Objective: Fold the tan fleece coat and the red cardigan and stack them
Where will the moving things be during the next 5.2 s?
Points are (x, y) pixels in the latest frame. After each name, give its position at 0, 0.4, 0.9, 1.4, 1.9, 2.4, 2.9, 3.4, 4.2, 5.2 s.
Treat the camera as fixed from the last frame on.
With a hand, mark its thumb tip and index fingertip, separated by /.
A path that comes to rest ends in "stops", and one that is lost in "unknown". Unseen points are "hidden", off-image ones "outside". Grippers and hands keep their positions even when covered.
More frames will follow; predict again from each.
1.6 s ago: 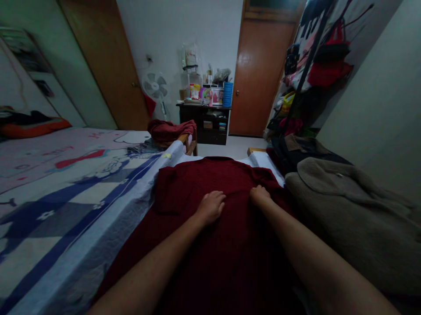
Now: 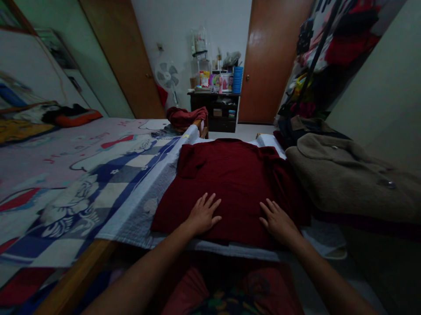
left hand: (221, 218)/(221, 201) (199, 193)/(199, 189) (195, 169)/(198, 169) (170, 146)/(154, 141) (206, 182)/(204, 174) (221, 202)/(220, 190) (235, 225)/(235, 209) (235, 227)/(236, 210) (203, 203)/(199, 191) (233, 194)/(229, 182)
right hand: (261, 219)/(260, 204) (239, 206)/(236, 193) (235, 205)/(234, 194) (235, 204)/(235, 194) (235, 204)/(235, 194) (235, 204)/(235, 193) (240, 213)/(240, 201) (251, 221)/(252, 205) stops

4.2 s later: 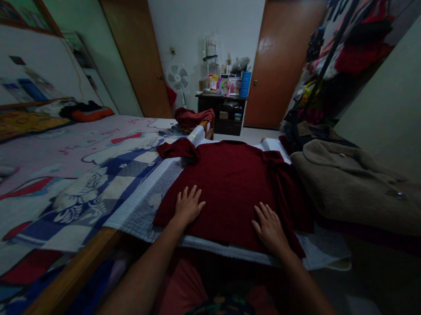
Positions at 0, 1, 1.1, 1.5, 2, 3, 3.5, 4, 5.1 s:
left hand: (205, 203)/(202, 191) (235, 196)/(232, 184) (235, 190)/(231, 181) (237, 180)/(232, 171) (241, 204)/(238, 189) (208, 210)/(208, 195) (249, 235)/(250, 214) (260, 225)/(266, 217) (241, 172)/(242, 170)
right hand: (254, 221)/(255, 207) (253, 221)/(254, 207) (254, 221)/(254, 207) (254, 221)/(254, 207) (254, 221)/(255, 207) (257, 220)/(259, 208) (289, 226)/(294, 216) (283, 212)/(283, 204) (286, 227)/(280, 219)

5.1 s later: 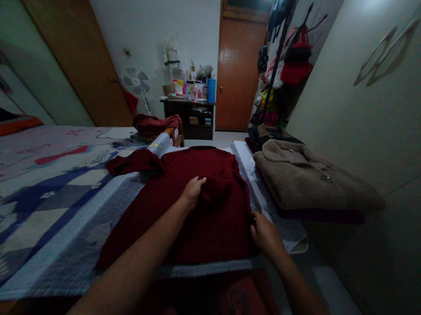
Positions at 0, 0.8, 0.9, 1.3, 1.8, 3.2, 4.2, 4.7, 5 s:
dark red cardigan: (191, 201) (188, 201) (188, 200) (187, 199) (194, 199) (194, 190) stops
left hand: (207, 179)/(209, 176) (165, 179)/(166, 174) (162, 183)/(160, 175) (207, 202)/(210, 195) (216, 183)/(219, 183) (186, 188)/(187, 183) (167, 176)/(173, 172) (176, 162)/(178, 161) (198, 164)/(202, 163)
right hand: (255, 226)/(250, 218) (220, 224)/(219, 231) (229, 213)/(223, 215) (221, 231)/(221, 212) (229, 190)/(224, 185) (224, 153)/(222, 152) (213, 161)/(216, 157) (210, 170)/(211, 169) (216, 165)/(214, 165)

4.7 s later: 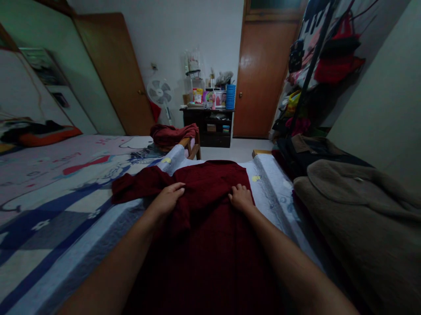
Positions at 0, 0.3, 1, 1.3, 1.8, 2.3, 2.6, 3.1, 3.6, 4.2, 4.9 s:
left hand: (187, 189)/(190, 186) (216, 201)/(222, 196) (219, 204)/(217, 197) (222, 196)/(224, 195) (214, 200)/(216, 195) (234, 194)/(236, 189) (237, 184)/(242, 183) (250, 180)/(250, 177) (248, 179)/(244, 174) (249, 206)/(246, 196) (255, 242)/(249, 221)
right hand: (229, 194)/(231, 192) (238, 190)/(234, 188) (246, 190)/(246, 185) (240, 175)/(236, 170) (241, 176)/(238, 171) (243, 187)/(245, 186) (249, 213)/(249, 198) (247, 246)/(241, 221) (249, 250)/(244, 224) (255, 266)/(247, 236) outside/(258, 289)

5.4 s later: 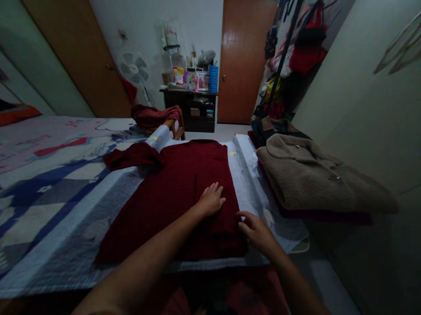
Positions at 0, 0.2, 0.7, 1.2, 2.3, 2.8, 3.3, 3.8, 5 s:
left hand: (225, 199)/(222, 187) (229, 218)/(224, 200) (224, 204)/(224, 196) (216, 181)/(212, 172) (220, 184)/(216, 172) (220, 184)/(214, 172) (216, 181)/(213, 172) (216, 184)/(215, 177) (219, 227)/(219, 208)
right hand: (239, 223)/(234, 216) (235, 198)/(231, 188) (224, 188)/(223, 184) (213, 168)/(218, 162) (216, 152)/(219, 149) (218, 159)/(220, 155) (217, 179)/(218, 171) (217, 210)/(218, 195) (223, 218)/(217, 205)

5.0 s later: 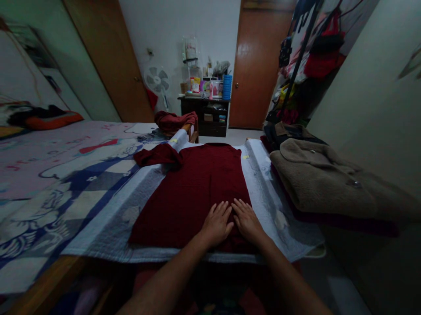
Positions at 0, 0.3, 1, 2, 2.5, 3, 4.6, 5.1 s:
dark red cardigan: (205, 192) (205, 192) (205, 192) (207, 198) (207, 198) (208, 198) (218, 198) (220, 197)
left hand: (233, 224)/(233, 208) (234, 224)/(233, 207) (227, 226)/(229, 210) (174, 159)/(164, 155) unknown
right hand: (236, 217)/(230, 205) (236, 217)/(230, 205) (236, 218)/(234, 205) (222, 191)/(220, 186) (222, 196)/(218, 191) (223, 185)/(221, 181) (261, 146)/(259, 145) (260, 145)/(262, 142)

